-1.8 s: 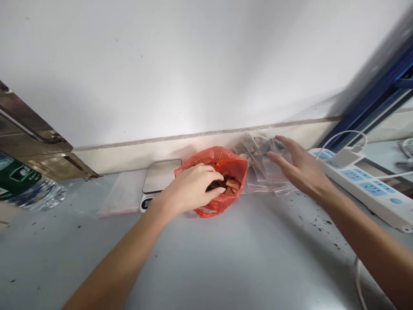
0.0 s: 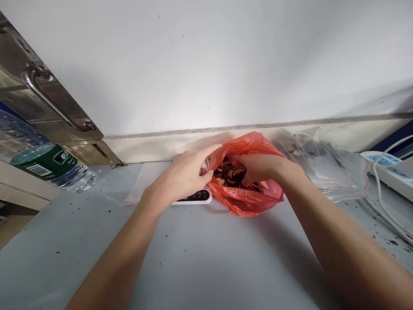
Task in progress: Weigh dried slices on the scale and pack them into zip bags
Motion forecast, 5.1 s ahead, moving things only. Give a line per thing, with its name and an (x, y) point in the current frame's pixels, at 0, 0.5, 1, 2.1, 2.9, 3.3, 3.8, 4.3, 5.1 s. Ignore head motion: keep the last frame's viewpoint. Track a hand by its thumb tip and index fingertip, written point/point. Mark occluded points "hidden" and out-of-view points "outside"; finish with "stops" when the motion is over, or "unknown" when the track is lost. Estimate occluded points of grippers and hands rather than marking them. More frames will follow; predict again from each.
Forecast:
handful of tan and brown dried slices: hidden hidden hidden (230, 170) (191, 170) (169, 170) (175, 172) (174, 179) (174, 179)
left hand: (209, 173)/(225, 146) (209, 173)/(221, 144) (208, 170)/(214, 142) (199, 171)/(207, 145) (176, 179)/(186, 158) (164, 179)/(166, 163) (167, 180)/(169, 165) (162, 178)/(164, 164) (150, 195)/(151, 199)
right hand: (249, 182)/(230, 170) (234, 183)/(224, 179) (241, 180)/(224, 174) (234, 179)/(227, 182) unknown

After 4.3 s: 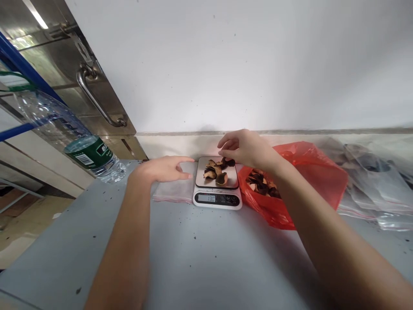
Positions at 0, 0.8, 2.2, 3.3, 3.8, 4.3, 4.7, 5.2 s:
red plastic bag of dried slices: (292, 184) (286, 191) (295, 188) stops
clear zip bag with red seal line: (174, 188) (170, 187) (182, 175) (192, 167) (193, 161) (180, 176) stops
left hand: (192, 177)/(190, 163) (178, 192)/(177, 196) (191, 173)/(187, 176) (199, 158)/(195, 155) (212, 175)/(208, 148) (204, 183)/(201, 166) (207, 183)/(203, 169) (206, 184)/(198, 166)
right hand: (222, 154)/(216, 152) (255, 162)/(244, 160) (189, 163)/(189, 148) (201, 175)/(190, 156) (201, 154)/(200, 156) (212, 185)/(207, 154) (220, 185)/(209, 165) (226, 174)/(213, 170)

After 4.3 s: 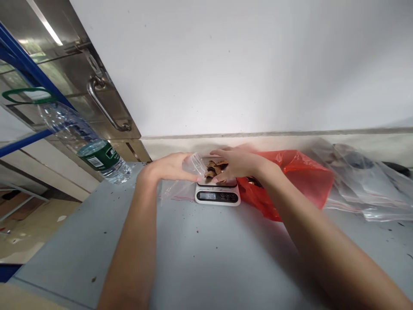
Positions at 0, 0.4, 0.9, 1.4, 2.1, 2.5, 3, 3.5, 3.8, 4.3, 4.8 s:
handful of tan and brown dried slices: (216, 170) (217, 170) (216, 169) (213, 170) (210, 170) (212, 171) (211, 161) (199, 171) (197, 178) (216, 170) (214, 173)
clear zip bag with red seal line: (184, 175) (184, 176) (183, 176) (184, 175) (182, 175) (184, 177) (191, 176) (192, 171) (197, 166) (213, 155) (217, 157)
left hand: (205, 182)/(202, 166) (208, 182)/(204, 169) (207, 182)/(199, 166) (209, 181)/(205, 162) (200, 174)/(192, 160) (200, 179)/(194, 166) (212, 182)/(207, 167) (211, 172)/(210, 156) (205, 166)/(208, 139) (211, 143)/(205, 123) (207, 137)/(207, 141)
right hand: (212, 183)/(208, 155) (220, 184)/(210, 166) (225, 174)/(213, 170) (219, 157)/(213, 157) (201, 183)/(201, 163) (213, 176)/(207, 179) (210, 164)/(208, 160) (205, 152)/(198, 135) (216, 153)/(204, 151) (222, 148)/(233, 149) (239, 150)/(253, 155)

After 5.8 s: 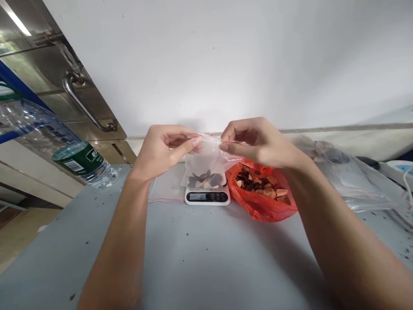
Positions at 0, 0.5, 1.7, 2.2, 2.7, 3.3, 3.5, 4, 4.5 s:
handful of tan and brown dried slices: (205, 180) (210, 177) (207, 183) (200, 182) (204, 178) (206, 181) (201, 174) (215, 161) (217, 155)
clear zip bag with red seal line: (206, 162) (210, 160) (207, 166) (205, 165) (207, 163) (212, 162) (210, 162) (230, 147) (239, 145)
left hand: (203, 141)/(203, 146) (207, 143)/(206, 147) (205, 146)/(205, 152) (203, 146)/(202, 153) (201, 144)/(201, 149) (197, 137)/(200, 142) (210, 143)/(213, 146) (214, 167)/(217, 156) (210, 152)/(210, 150)
right hand: (217, 149)/(231, 153) (214, 152)/(226, 154) (207, 155)/(220, 158) (213, 155)/(223, 158) (219, 150)/(230, 157) (230, 152)/(262, 152) (224, 168)/(227, 162) (237, 152)/(232, 157) (243, 156)/(228, 152)

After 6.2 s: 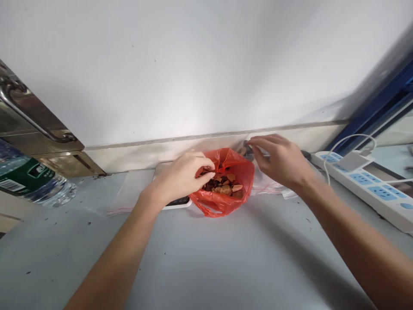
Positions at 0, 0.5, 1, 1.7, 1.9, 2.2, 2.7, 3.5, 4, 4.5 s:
handful of tan and brown dried slices: (247, 149) (269, 151) stops
clear zip bag with red seal line: (261, 161) (284, 165) stops
handful of dark dried slices: hidden hidden hidden hidden hidden (207, 172) (210, 168) (217, 160) (186, 167) (163, 173)
curved dried slice: hidden hidden hidden hidden hidden hidden hidden (240, 181) (246, 232) hidden
left hand: (210, 173)/(213, 178) (204, 184)/(202, 164) (201, 182)/(205, 166) (199, 181)/(202, 163) (199, 181)/(201, 164) (197, 179)/(198, 161) (194, 178)/(198, 156) (168, 181)/(178, 164) (154, 188)/(160, 173) unknown
right hand: (252, 149)/(240, 147) (220, 157)/(213, 162) (225, 191)/(213, 182) (225, 192)/(212, 176) (225, 189)/(216, 180) (214, 181)/(215, 182) unknown

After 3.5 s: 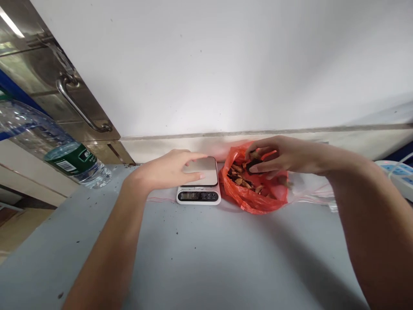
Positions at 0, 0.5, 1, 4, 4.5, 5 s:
handful of dark dried slices: (258, 158) (220, 163) (193, 167) (200, 172) stops
curved dried slice: (286, 183) (294, 240) hidden hidden hidden hidden
small brown dried slice: hidden hidden hidden (236, 173) (204, 166) (199, 170)
left hand: (203, 175)/(209, 159) (187, 181)/(189, 167) unknown

